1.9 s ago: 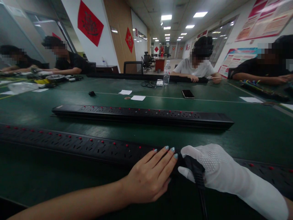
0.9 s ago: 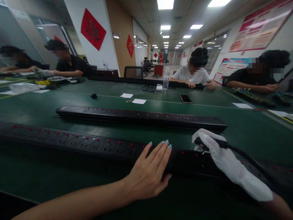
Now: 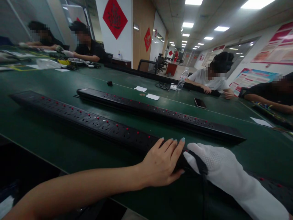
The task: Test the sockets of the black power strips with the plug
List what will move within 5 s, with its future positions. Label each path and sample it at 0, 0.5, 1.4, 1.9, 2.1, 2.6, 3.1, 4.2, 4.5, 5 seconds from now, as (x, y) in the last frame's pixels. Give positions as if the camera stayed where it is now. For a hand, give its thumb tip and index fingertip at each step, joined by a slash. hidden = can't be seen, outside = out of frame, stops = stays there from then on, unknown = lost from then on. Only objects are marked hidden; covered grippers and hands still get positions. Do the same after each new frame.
black plug with cord: (199, 163) (193, 159) (195, 161) stops
left hand: (183, 169)/(184, 141) (183, 168)/(184, 142) (182, 169)/(185, 148) stops
right hand: (189, 154)/(189, 151) (186, 158)/(186, 153) stops

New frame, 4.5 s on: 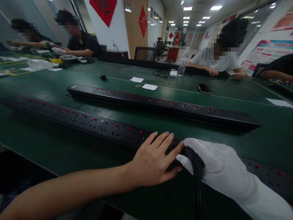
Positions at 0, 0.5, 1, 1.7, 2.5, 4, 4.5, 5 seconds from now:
black plug with cord: (195, 159) (195, 159) (195, 159) (195, 159) (195, 159) hidden (176, 157) (175, 157)

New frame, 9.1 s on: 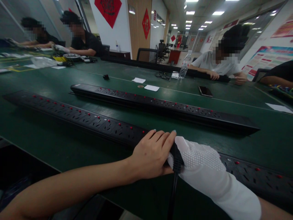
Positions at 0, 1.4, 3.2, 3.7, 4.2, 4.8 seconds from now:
black plug with cord: (176, 156) (177, 157) hidden (196, 135) (164, 132) (160, 141)
left hand: (177, 164)/(175, 132) (177, 165)/(175, 132) (175, 162)/(175, 129) (161, 164)/(161, 139) (154, 163)/(155, 135) (152, 161)/(159, 136)

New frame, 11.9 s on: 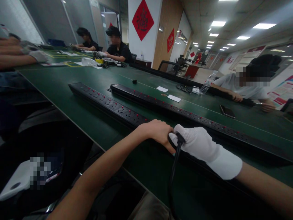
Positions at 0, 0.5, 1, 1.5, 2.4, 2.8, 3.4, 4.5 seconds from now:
left hand: (175, 157)/(170, 137) (170, 154)/(175, 138) stops

